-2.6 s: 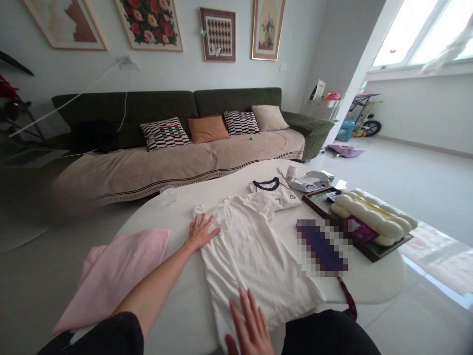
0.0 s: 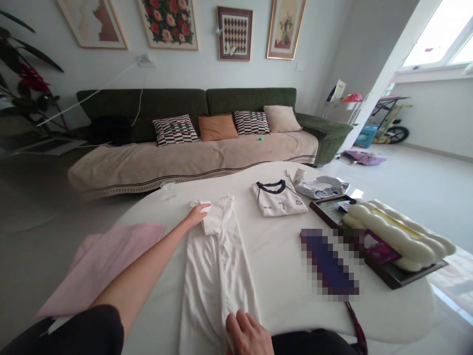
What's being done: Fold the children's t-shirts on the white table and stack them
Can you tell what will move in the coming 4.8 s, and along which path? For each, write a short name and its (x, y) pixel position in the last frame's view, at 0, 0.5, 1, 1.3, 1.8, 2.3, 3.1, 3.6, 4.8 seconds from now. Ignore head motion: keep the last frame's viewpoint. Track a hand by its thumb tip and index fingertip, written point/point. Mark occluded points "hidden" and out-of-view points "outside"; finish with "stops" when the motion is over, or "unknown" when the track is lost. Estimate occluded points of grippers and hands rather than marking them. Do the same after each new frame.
white t-shirt with rainbow print: (217, 271) (215, 268) (219, 264) (215, 264) (216, 263) (217, 264) (218, 262) (216, 259) (209, 271)
left hand: (207, 214)/(211, 205) (220, 206)/(221, 201) unknown
right hand: (242, 338)/(230, 331) (241, 314)/(232, 290) (225, 319)/(231, 287) (226, 320)/(230, 288) (226, 324)/(229, 292) (228, 328)/(229, 291) (226, 326)/(227, 293) (217, 326)/(221, 290) outside/(248, 347)

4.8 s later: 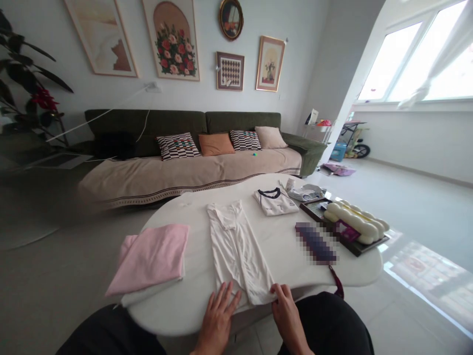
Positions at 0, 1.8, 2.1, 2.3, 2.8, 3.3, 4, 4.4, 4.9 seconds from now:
white t-shirt with rainbow print: (236, 251) (239, 275) (237, 275) (234, 273) (236, 266) (235, 267) (234, 272) (234, 275) (232, 255)
left hand: (217, 318)/(241, 294) (218, 351)/(237, 335) unknown
right hand: (280, 303)/(271, 294) (271, 327)/(256, 312) (258, 268)/(256, 262) (248, 245)/(244, 243) (252, 234)/(247, 229) (238, 258)/(237, 244) (240, 256)/(241, 244) (251, 244)/(249, 236) (257, 228)/(252, 225)

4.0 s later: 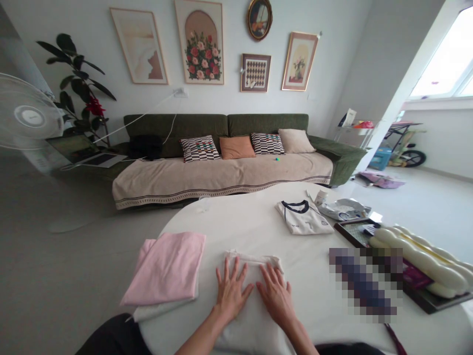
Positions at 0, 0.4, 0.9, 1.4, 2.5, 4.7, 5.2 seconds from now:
white t-shirt with rainbow print: (253, 301) (253, 302) (253, 286) (250, 288) (255, 285) (289, 294) (318, 250)
left hand: (250, 283)/(247, 263) (235, 258)/(236, 249) (230, 248)/(231, 240) (222, 322)/(232, 317) unknown
right hand: (261, 281)/(261, 265) (273, 267)/(271, 255) (284, 253)/(278, 249) (291, 331)/(278, 317) (269, 272)/(263, 270) (318, 310)/(312, 300) (335, 245)/(328, 236)

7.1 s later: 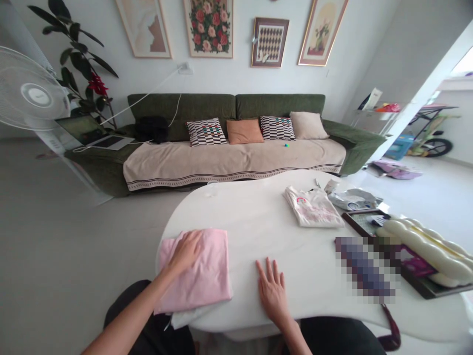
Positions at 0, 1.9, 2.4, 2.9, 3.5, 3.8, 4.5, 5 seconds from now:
pink t-shirt with colorful print: (196, 270) hidden hidden (245, 274) (249, 246) (251, 257) stops

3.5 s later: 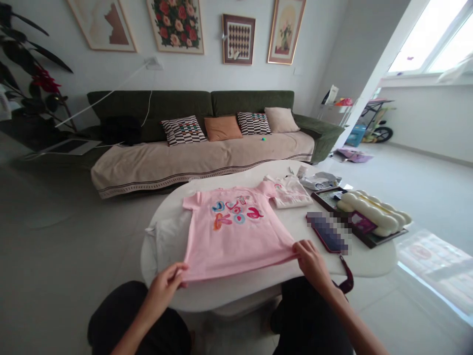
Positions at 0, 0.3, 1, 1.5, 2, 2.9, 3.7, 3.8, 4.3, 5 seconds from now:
pink t-shirt with colorful print: (233, 232) (236, 242) (239, 247) stops
left hand: (186, 274)/(187, 270) (194, 302)/(196, 302) (229, 239)/(229, 226) (229, 239)/(227, 225) stops
right hand: (304, 256)/(295, 254) (310, 273)/(298, 271) (256, 253)/(253, 239) (257, 253)/(257, 237) (260, 250)/(264, 235) (260, 249)/(265, 236) unknown

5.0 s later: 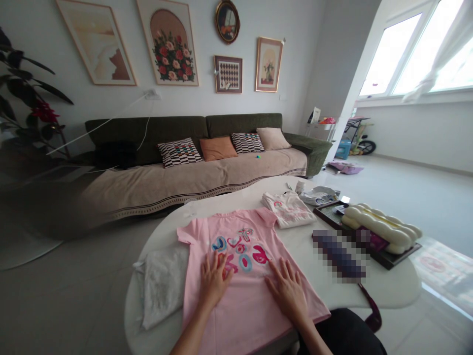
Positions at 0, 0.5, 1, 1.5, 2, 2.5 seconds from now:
right hand: (269, 280)/(272, 262) (269, 280)/(272, 261) (266, 251)/(262, 247) (255, 230)/(258, 217) (243, 221)/(246, 211) (244, 256)/(244, 240)

